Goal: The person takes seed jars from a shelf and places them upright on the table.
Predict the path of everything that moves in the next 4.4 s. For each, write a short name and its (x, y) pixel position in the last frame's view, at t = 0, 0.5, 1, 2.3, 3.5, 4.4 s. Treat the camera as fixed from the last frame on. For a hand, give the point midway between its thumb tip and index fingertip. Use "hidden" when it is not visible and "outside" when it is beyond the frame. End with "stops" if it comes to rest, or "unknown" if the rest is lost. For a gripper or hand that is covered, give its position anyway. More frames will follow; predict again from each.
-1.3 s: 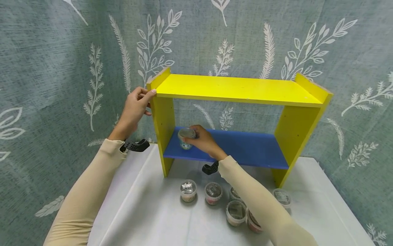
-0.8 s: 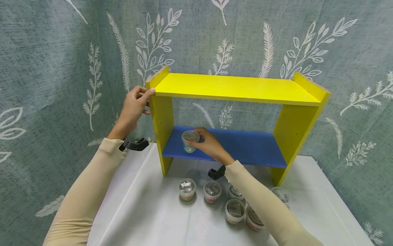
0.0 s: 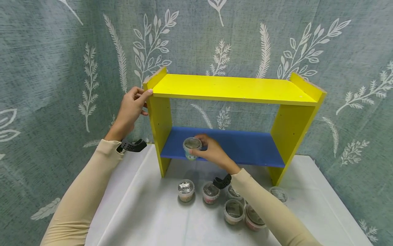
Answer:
clear seed jar with foil lid and light blue label: (192, 148) (195, 156) (198, 165) (210, 186) (212, 206) (214, 214)
right hand: (187, 144) (190, 152) (193, 161) (204, 182) (206, 201) (206, 209)

